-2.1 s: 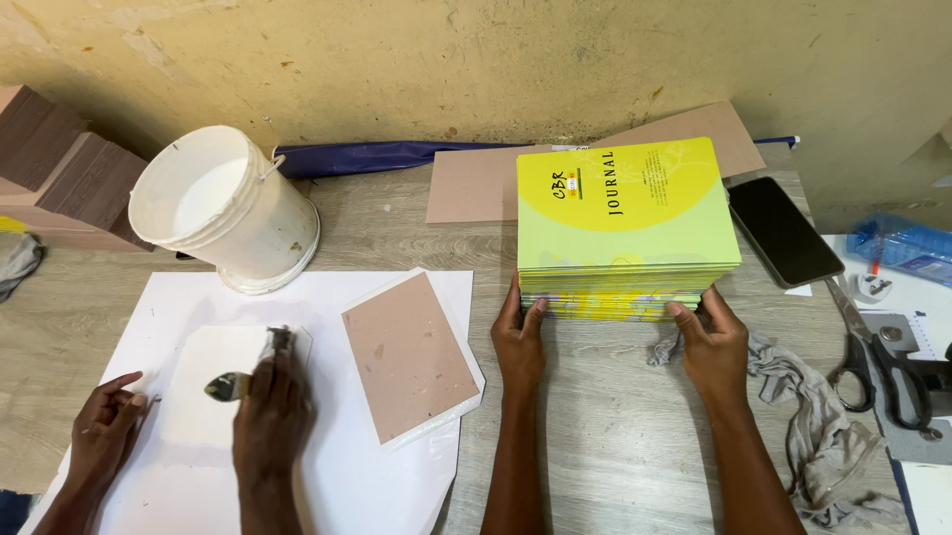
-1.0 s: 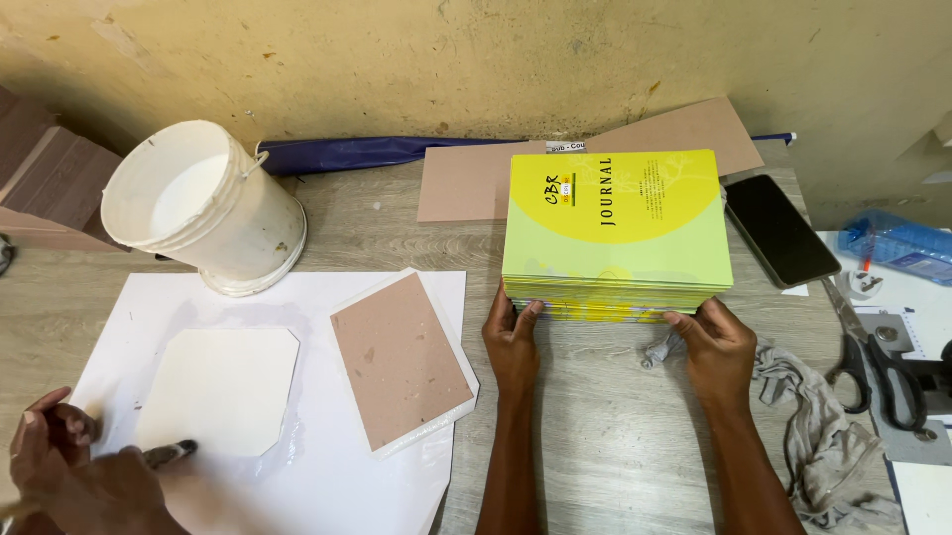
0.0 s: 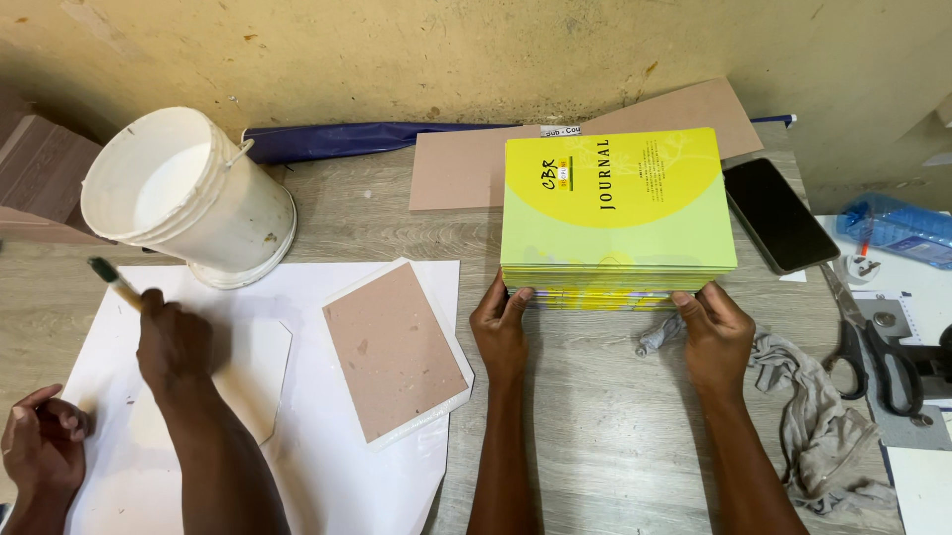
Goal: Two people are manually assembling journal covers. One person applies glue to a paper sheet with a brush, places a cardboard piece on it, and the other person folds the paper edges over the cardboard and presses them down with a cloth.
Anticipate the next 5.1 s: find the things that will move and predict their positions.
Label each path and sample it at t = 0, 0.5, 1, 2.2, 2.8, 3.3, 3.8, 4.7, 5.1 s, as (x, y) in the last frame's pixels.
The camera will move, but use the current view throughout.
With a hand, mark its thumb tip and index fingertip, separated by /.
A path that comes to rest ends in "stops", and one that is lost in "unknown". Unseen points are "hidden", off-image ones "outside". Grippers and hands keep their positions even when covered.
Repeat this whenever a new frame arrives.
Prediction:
cardboard journal cover with paper edges: (396, 352) (396, 352) (396, 352) (396, 352) (396, 352) (396, 352) (396, 352) (429, 358) (621, 480)
left hand: (530, 296)/(506, 266) (531, 297)/(507, 263) (531, 297)/(506, 264) (531, 298)/(512, 264) (536, 299)/(513, 262) (536, 309)/(510, 275) (245, 463)/(245, 443) (147, 469)/(162, 469) (476, 510)/(543, 487)
right hand: (677, 311)/(696, 281) (671, 315)/(689, 287) (671, 319)/(688, 292) (686, 307)/(700, 281) (682, 312)/(694, 286) (685, 313)/(695, 288) (392, 435)/(385, 404) (711, 491)/(699, 476) (690, 520)/(654, 478)

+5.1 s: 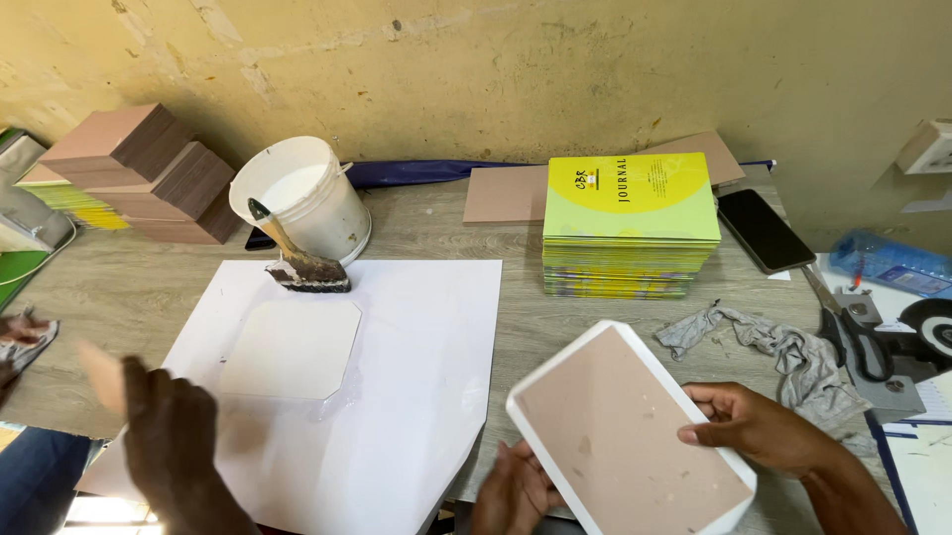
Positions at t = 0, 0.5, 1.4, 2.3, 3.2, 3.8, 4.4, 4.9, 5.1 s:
cardboard journal cover with paper edges: (628, 438) (645, 481) (618, 455) (617, 462) (617, 454) (618, 458) (617, 458) (628, 468) (634, 452)
gray cloth rag: (788, 357) (788, 357) (788, 357) (647, 338) (624, 329) (678, 375) (770, 392) stops
left hand: (506, 434)/(561, 423) (602, 432)/(609, 413) (619, 433)/(643, 384) (615, 428)/(621, 399) (607, 424)/(599, 399) (604, 423)/(596, 412) (603, 421)/(594, 396) (610, 418)/(594, 391) (604, 407)/(572, 380)
right hand: (681, 445)/(654, 426) (671, 443)/(657, 439) (702, 454)/(707, 416) (662, 409)/(630, 413) (613, 391)/(608, 395) (764, 453)/(760, 467) (625, 401)/(636, 394) (611, 390)/(630, 396) (622, 387)/(624, 407)

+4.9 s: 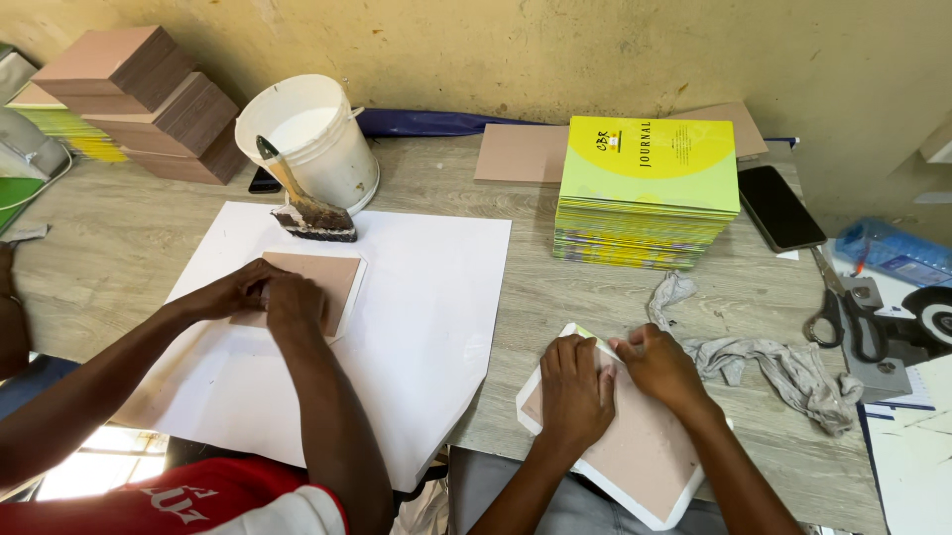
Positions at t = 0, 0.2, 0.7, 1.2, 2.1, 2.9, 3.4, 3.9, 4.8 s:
cardboard journal cover with paper edges: (620, 427) (628, 413) (595, 400) (636, 439) (624, 405) (620, 407) (619, 405) (616, 414) (616, 415)
gray cloth rag: (766, 364) (766, 364) (808, 348) (799, 342) (799, 342) (667, 341) (689, 367) (650, 316) (782, 349)
left hand: (611, 378)/(598, 351) (607, 366)/(578, 339) (545, 383)/(573, 366) (592, 390)/(603, 373) (639, 406)/(660, 362) (629, 394)/(635, 351) (628, 394)/(614, 342) (616, 383)/(602, 372) (580, 382)/(580, 350)
right hand: (612, 352)/(630, 359) (624, 349)/(624, 369) (734, 319)/(725, 318) (679, 405)/(666, 388) (792, 412)/(800, 394) (668, 393)/(664, 390) (720, 414)/(711, 425) (625, 363)/(623, 368) (672, 354)/(669, 338)

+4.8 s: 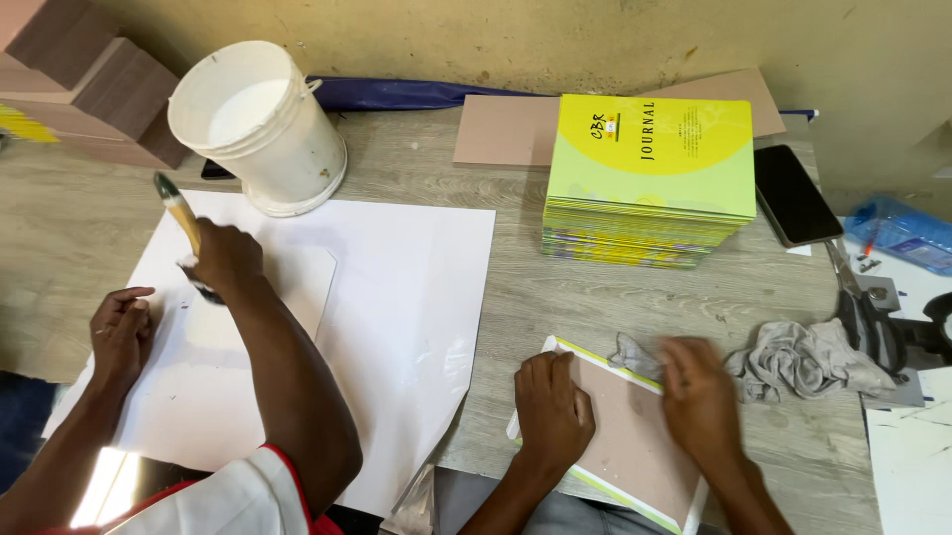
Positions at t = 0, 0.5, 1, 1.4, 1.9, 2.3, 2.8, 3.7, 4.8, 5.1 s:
cardboard journal cover with paper edges: (613, 437) (615, 442) (702, 487) (717, 503) (702, 511) (683, 461) (655, 488) (593, 469) (593, 422) (597, 417)
left hand: (574, 398)/(574, 365) (585, 385)/(537, 345) (619, 407)/(619, 415) (643, 432)/(647, 424) (654, 437)/(649, 449) (563, 452)/(600, 425) (662, 457)/(649, 459) (582, 383)/(562, 412) (551, 360)/(559, 346) (565, 362)/(557, 331)
right hand: (674, 366)/(671, 348) (577, 359)/(581, 359) (623, 414)/(631, 428) (646, 422)/(651, 438) (646, 454)/(659, 463) (757, 381)/(746, 389) (686, 476)/(661, 436) (644, 425)/(635, 372) (640, 347)/(627, 343) (641, 343)/(631, 331)

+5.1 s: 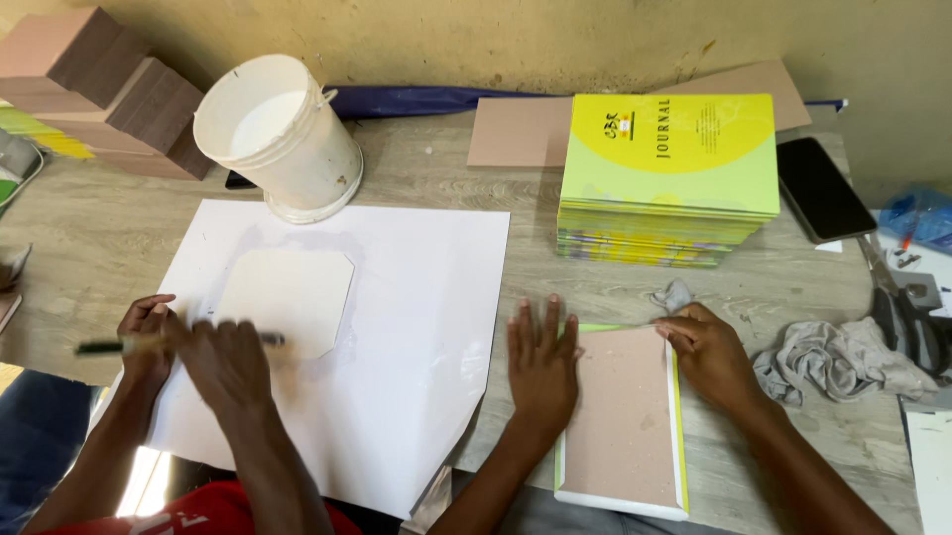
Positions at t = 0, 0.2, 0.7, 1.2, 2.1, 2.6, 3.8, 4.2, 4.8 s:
cardboard journal cover with paper edges: (620, 419) (622, 429) (588, 443) (592, 442) (592, 439) (588, 438) (618, 434) (667, 451) (671, 442)
gray cloth rag: (826, 361) (826, 361) (826, 361) (663, 313) (782, 363) (870, 399) stops
left hand: (586, 364)/(577, 332) (598, 373)/(609, 333) (601, 381)/(633, 353) (589, 392)/(614, 378) (581, 398)/(603, 394) (676, 421)/(639, 368) (685, 372)/(684, 360) (666, 391)/(651, 378) (648, 371)/(633, 366)
right hand: (664, 343)/(653, 332) (643, 374)/(642, 343) (652, 428)/(664, 391) (624, 364)/(625, 375) (715, 416)/(700, 422) (749, 424)/(736, 409) (700, 385)/(673, 377) (686, 374)/(678, 389) (699, 378)/(683, 406)

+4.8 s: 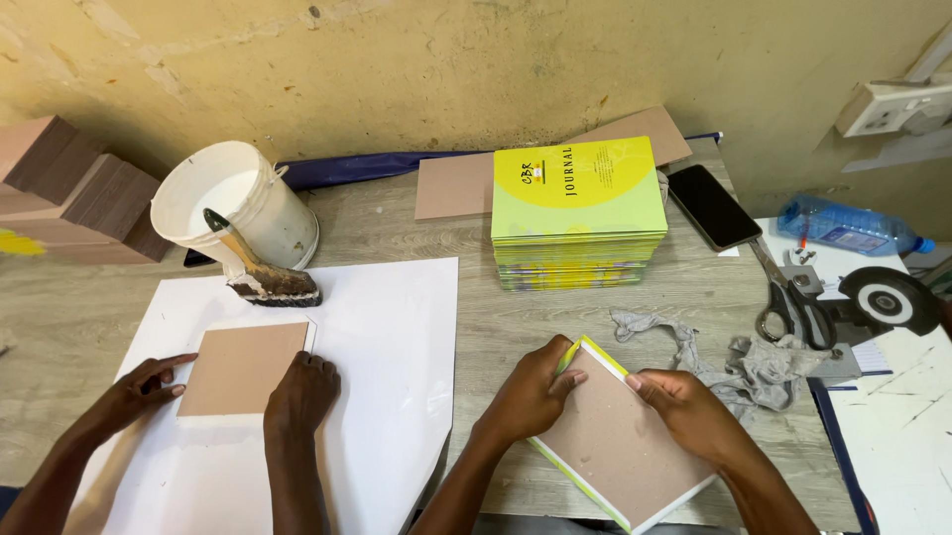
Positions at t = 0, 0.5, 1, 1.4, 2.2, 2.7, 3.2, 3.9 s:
cardboard journal cover with paper edges: (617, 438) (611, 444) (617, 470) (656, 444) (572, 433) (580, 488) (616, 513) (581, 477)
left hand: (586, 376)/(574, 374) (573, 370)/(553, 399) (578, 377)/(557, 412) (569, 428)/(565, 455) (584, 415)/(574, 383) (620, 440)/(610, 443) (625, 457)/(625, 466) (547, 406)/(542, 428)
right hand: (633, 377)/(625, 405) (618, 392)/(641, 423) (590, 395)/(630, 420) (641, 359)/(659, 393) (655, 402)/(659, 434) (642, 430)/(639, 450) (645, 459)/(648, 464) (679, 442)/(661, 415)

